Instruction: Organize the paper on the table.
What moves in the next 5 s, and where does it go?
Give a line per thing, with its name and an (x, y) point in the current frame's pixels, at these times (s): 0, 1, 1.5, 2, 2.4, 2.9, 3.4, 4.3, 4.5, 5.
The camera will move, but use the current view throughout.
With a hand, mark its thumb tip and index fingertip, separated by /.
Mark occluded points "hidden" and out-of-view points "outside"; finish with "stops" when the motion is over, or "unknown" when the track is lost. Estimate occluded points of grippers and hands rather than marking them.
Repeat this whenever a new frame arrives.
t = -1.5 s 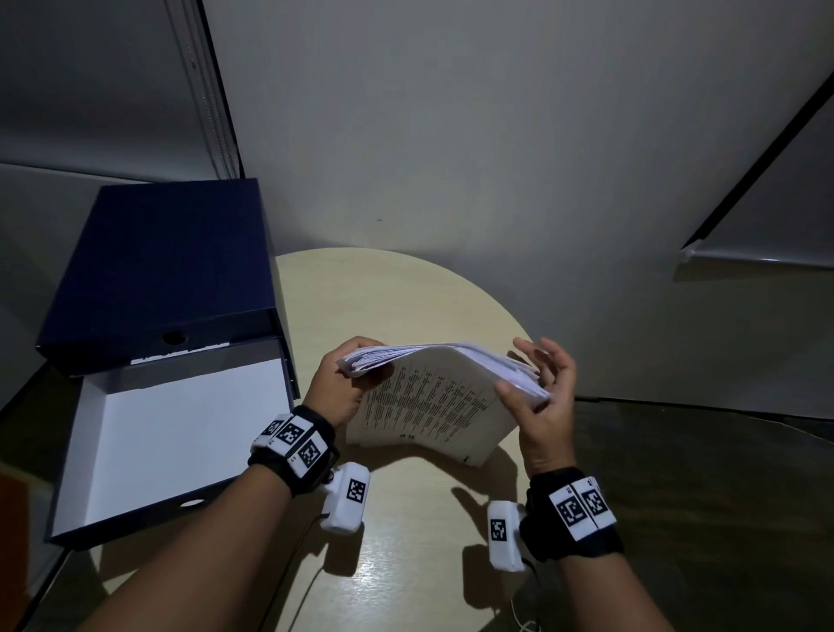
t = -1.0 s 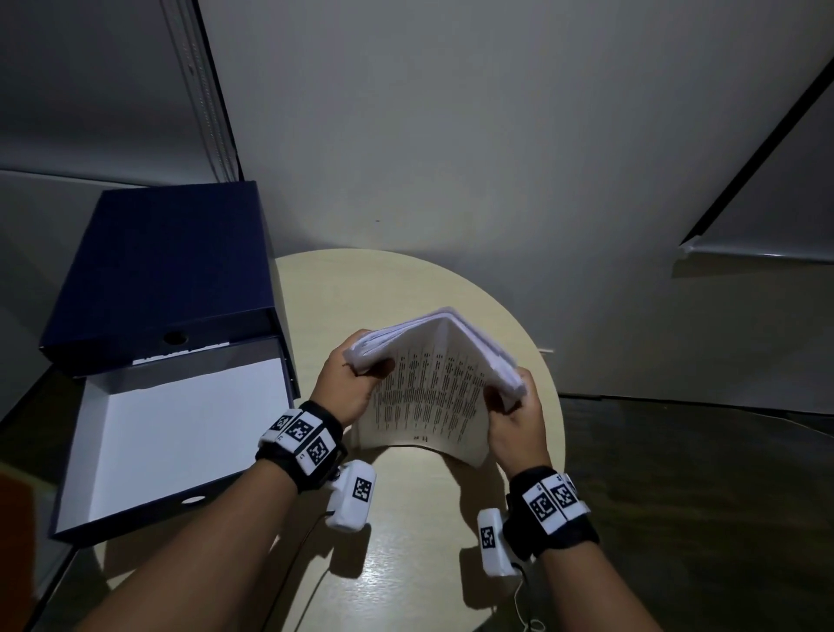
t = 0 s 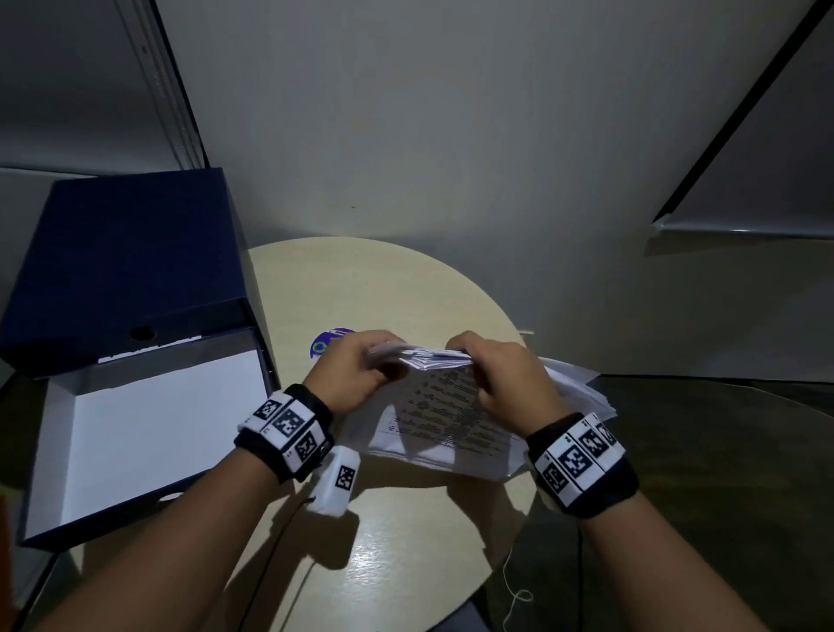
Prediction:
stack of printed white paper: (450, 410) (447, 401) (446, 405) (440, 411) (442, 414) (450, 415) (447, 430) (445, 423) (443, 412) (441, 410)
left hand: (402, 371)/(411, 350) (365, 399)/(367, 380) (362, 366)/(363, 368) (357, 369)/(361, 368) (356, 359)/(357, 364) (356, 408)/(365, 388) (350, 432)/(356, 404) (346, 422)/(354, 403) (347, 416)/(348, 398) (349, 377)/(352, 384)
right hand: (458, 368)/(446, 350) (511, 429)/(524, 419) (522, 395)/(535, 391) (538, 381)/(540, 393) (541, 393)/(550, 389) (529, 431)/(532, 407) (525, 446)/(529, 420) (528, 440)/(528, 411) (527, 428)/(533, 404) (526, 387)/(531, 392)

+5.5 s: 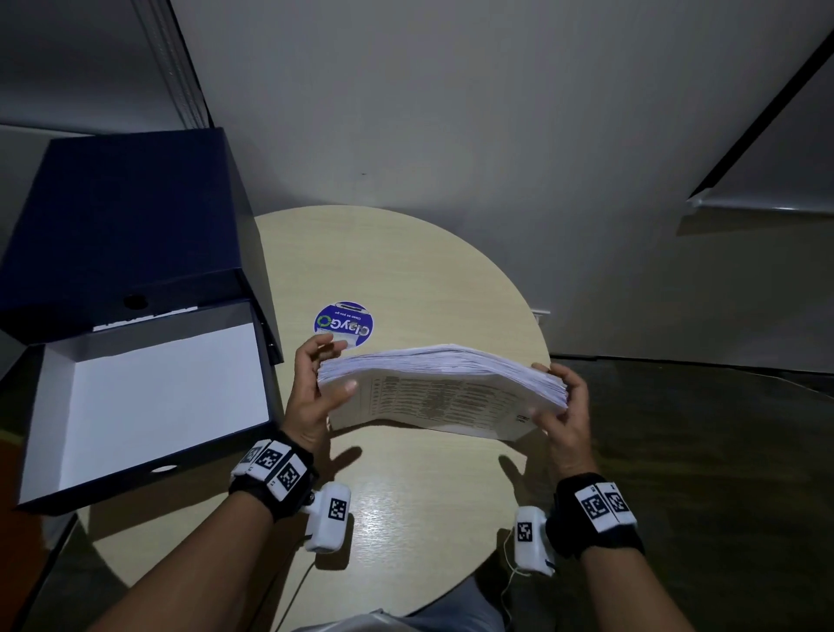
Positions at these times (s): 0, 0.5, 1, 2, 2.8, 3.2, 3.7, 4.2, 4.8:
stack of printed white paper: (440, 390) (435, 388) (426, 391) (413, 355) (398, 360) (400, 356) (401, 361) stops
left hand: (352, 384)/(335, 342) (344, 378)/(344, 366) (344, 375)/(357, 365) (350, 324)/(343, 298) (318, 292)/(339, 282) (345, 326)/(322, 279) (339, 341)/(335, 319) (310, 275)/(323, 273) (320, 286)/(338, 295)
right hand: (524, 408)/(549, 372) (518, 391)/(523, 373) (492, 368)/(520, 316) (455, 344)/(475, 321) (482, 297)/(473, 304) (463, 319)/(484, 290) (462, 349)/(476, 321) (474, 301)/(483, 294) (492, 302)/(483, 303)

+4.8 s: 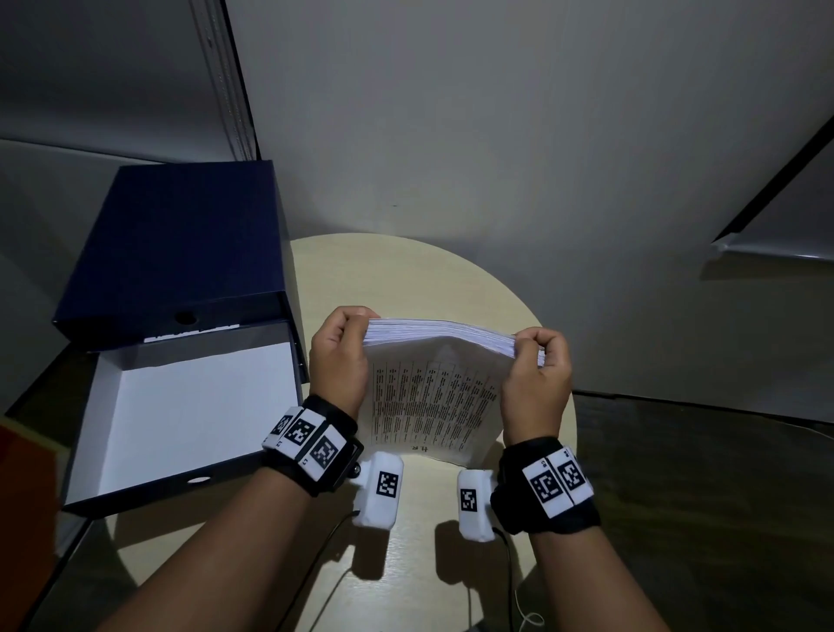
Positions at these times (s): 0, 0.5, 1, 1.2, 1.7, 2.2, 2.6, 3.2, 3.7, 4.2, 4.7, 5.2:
stack of printed white paper: (434, 392) (433, 389) (435, 392) (447, 386) (438, 386) (434, 394) (432, 387) (432, 390) (431, 390) (466, 405) (478, 428) (455, 445)
left hand: (363, 313)/(380, 322) (381, 348)/(380, 335) (380, 374)/(385, 336) (384, 371)/(386, 339) (379, 368)/(383, 340) (381, 351)/(384, 332) (381, 362)/(373, 346) (361, 310)/(375, 312) (387, 346)/(388, 328) (399, 407)/(389, 385) (378, 395)/(382, 377) (371, 426)/(366, 407)
right hand: (525, 337)/(516, 337) (502, 371)/(508, 350) (497, 364)/(552, 323) (361, 384)/(391, 299) (403, 370)/(434, 294) (500, 368)/(501, 357) (494, 374)/(500, 364) (518, 337)/(511, 340) (428, 351)/(428, 293) (526, 345)/(534, 346) (571, 437)/(572, 418) (545, 465)/(549, 447)

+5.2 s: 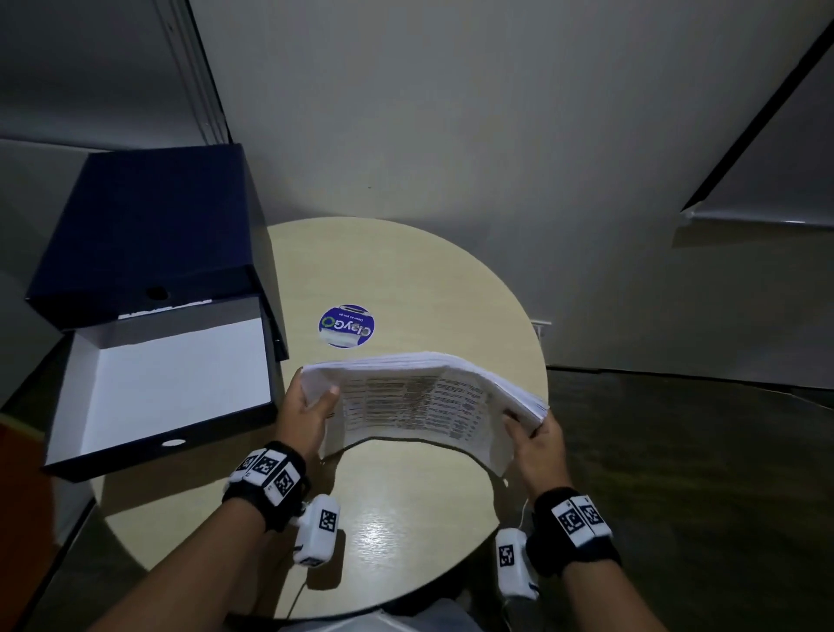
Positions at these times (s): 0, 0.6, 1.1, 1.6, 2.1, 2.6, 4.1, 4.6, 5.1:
stack of printed white paper: (420, 401) (419, 407) (421, 407) (423, 407) (423, 404) (426, 402) (430, 346) (423, 351) (424, 352)
left hand: (339, 387)/(334, 370) (326, 363)/(331, 369) (331, 383)/(328, 373) (339, 377)/(334, 376) (335, 363)/(336, 367) (349, 407)/(340, 376) (364, 308)/(356, 284) (383, 310)/(360, 283) (356, 281)/(362, 278)
right hand: (505, 417)/(508, 399) (515, 385)/(516, 389) (520, 411)/(519, 394) (521, 401)/(530, 393) (522, 384)/(528, 384) (518, 411)/(540, 384) (489, 321)/(487, 297) (476, 326)/(491, 300) (489, 291)/(491, 291)

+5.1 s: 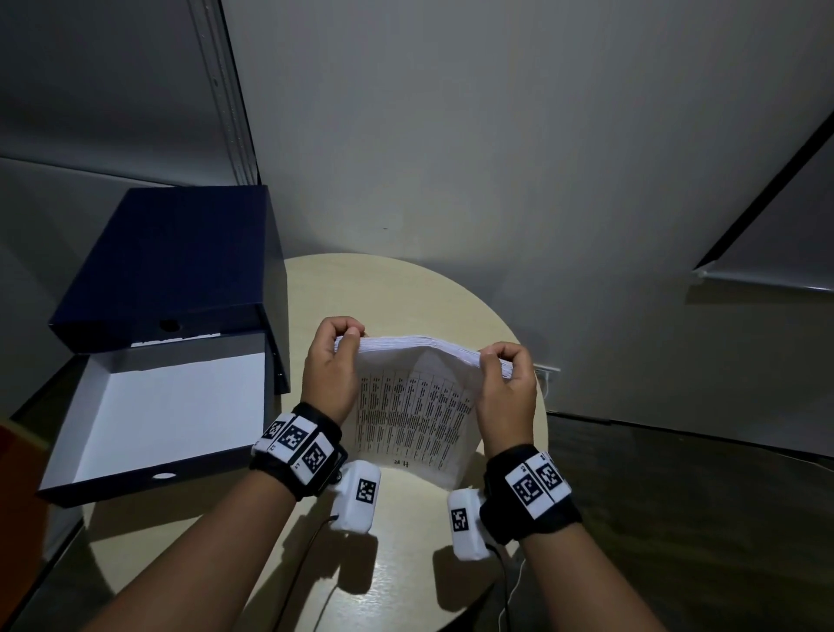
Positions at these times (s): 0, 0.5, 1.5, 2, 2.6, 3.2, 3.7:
stack of printed white paper: (416, 407) (421, 385) (409, 410) (428, 396) (409, 425) (405, 397) (405, 396)
left hand: (356, 331)/(361, 329) (364, 359)/(357, 344) (369, 361)/(352, 336) (363, 369)/(365, 350) (361, 356)/(352, 347) (367, 369)/(349, 351) (344, 336)/(358, 332)
right hand: (485, 350)/(486, 351) (485, 373)/(489, 350) (483, 351)/(480, 356) (327, 400)/(351, 330) (470, 374)/(497, 324) (456, 393)/(459, 378) (473, 349)/(464, 352)

